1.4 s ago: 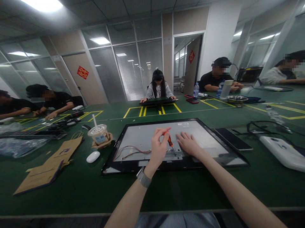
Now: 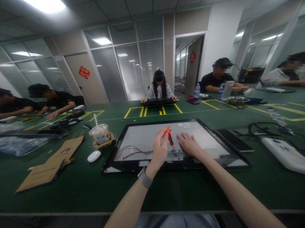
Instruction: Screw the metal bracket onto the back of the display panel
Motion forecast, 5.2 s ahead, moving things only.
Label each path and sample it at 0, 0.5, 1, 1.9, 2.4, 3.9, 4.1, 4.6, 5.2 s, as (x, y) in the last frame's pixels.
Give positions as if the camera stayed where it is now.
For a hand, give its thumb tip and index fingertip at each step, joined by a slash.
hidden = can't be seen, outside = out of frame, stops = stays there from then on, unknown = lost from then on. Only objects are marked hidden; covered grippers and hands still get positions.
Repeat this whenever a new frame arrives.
left hand: (167, 133)/(171, 127) (171, 134)/(171, 128) (171, 134)/(175, 131) (173, 136)/(174, 132) (173, 136)/(174, 132) (173, 136)/(174, 132) (173, 136)/(174, 132) (169, 134)/(172, 129) (169, 133)/(174, 131)

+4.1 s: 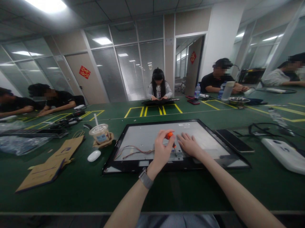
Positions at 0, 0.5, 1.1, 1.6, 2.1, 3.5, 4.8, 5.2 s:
left hand: (173, 136)/(174, 132) (169, 134)/(172, 129) (169, 133)/(174, 131) (174, 136)/(175, 132) (174, 136)/(175, 133) (172, 135)/(174, 130) (171, 133)/(174, 131) (167, 132)/(170, 128)

